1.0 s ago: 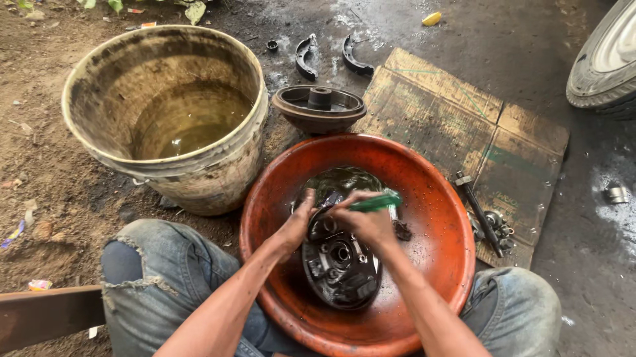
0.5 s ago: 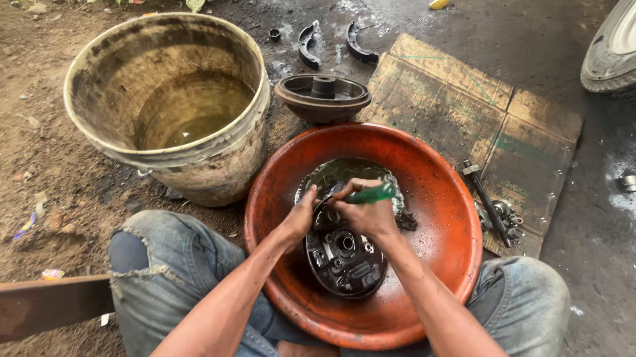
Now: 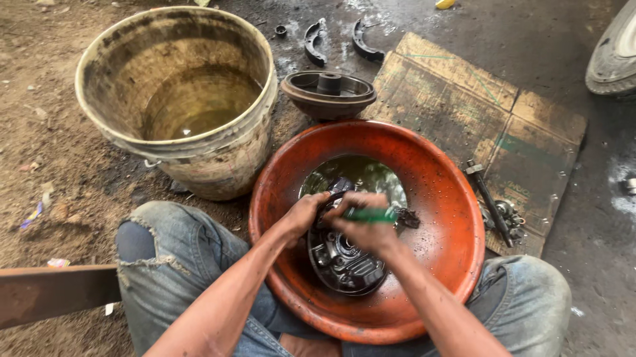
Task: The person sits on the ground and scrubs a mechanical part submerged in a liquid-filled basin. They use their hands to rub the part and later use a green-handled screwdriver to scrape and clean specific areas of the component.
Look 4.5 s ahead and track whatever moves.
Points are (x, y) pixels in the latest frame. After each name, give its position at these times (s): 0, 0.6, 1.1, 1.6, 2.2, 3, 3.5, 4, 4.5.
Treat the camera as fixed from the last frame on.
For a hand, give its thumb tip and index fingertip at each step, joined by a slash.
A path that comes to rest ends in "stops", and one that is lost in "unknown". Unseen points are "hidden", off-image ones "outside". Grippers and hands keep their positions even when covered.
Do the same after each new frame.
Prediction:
green-handled screwdriver: (360, 215) (355, 227) (354, 225) (365, 192) (406, 179) (388, 217) (389, 204) (389, 193) (357, 206)
right hand: (326, 219)/(330, 222) (326, 238)/(335, 235) (325, 235)/(334, 232) (332, 205)/(337, 203) (398, 205)/(407, 197) (399, 203)/(394, 194) (363, 208)/(359, 194) (398, 210)/(401, 205) (335, 209)/(334, 206)

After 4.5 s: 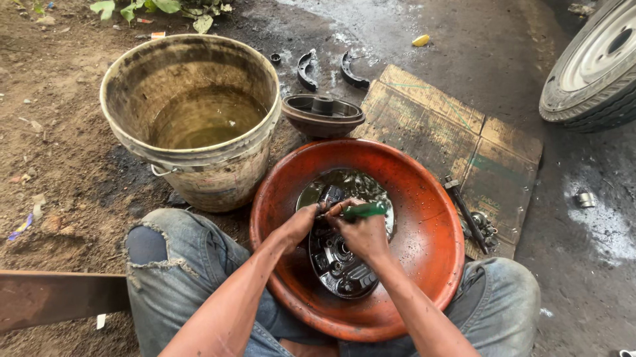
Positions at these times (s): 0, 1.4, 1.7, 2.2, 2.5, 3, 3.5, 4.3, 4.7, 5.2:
green-handled screwdriver: (353, 212) (354, 207) (340, 239) (379, 191) (358, 203) (351, 222) (382, 198) (359, 188) (372, 182) (372, 184)
left hand: (322, 204)/(335, 219) (321, 204)/(329, 210) (319, 205)/(325, 227) (321, 202)/(323, 226) (320, 202)/(324, 222) (322, 201)/(329, 222) (320, 203)/(322, 223) (321, 200)/(327, 224) (322, 198)/(314, 222) (323, 202)/(319, 229)
right hand: (332, 216)/(332, 212) (332, 206)/(335, 205) (312, 240)/(321, 239) (356, 199)/(362, 198) (334, 203)/(341, 203) (327, 218)/(332, 223) (347, 206)/(356, 206) (327, 209)/(341, 201) (342, 195)/(352, 189) (358, 194)/(360, 191)

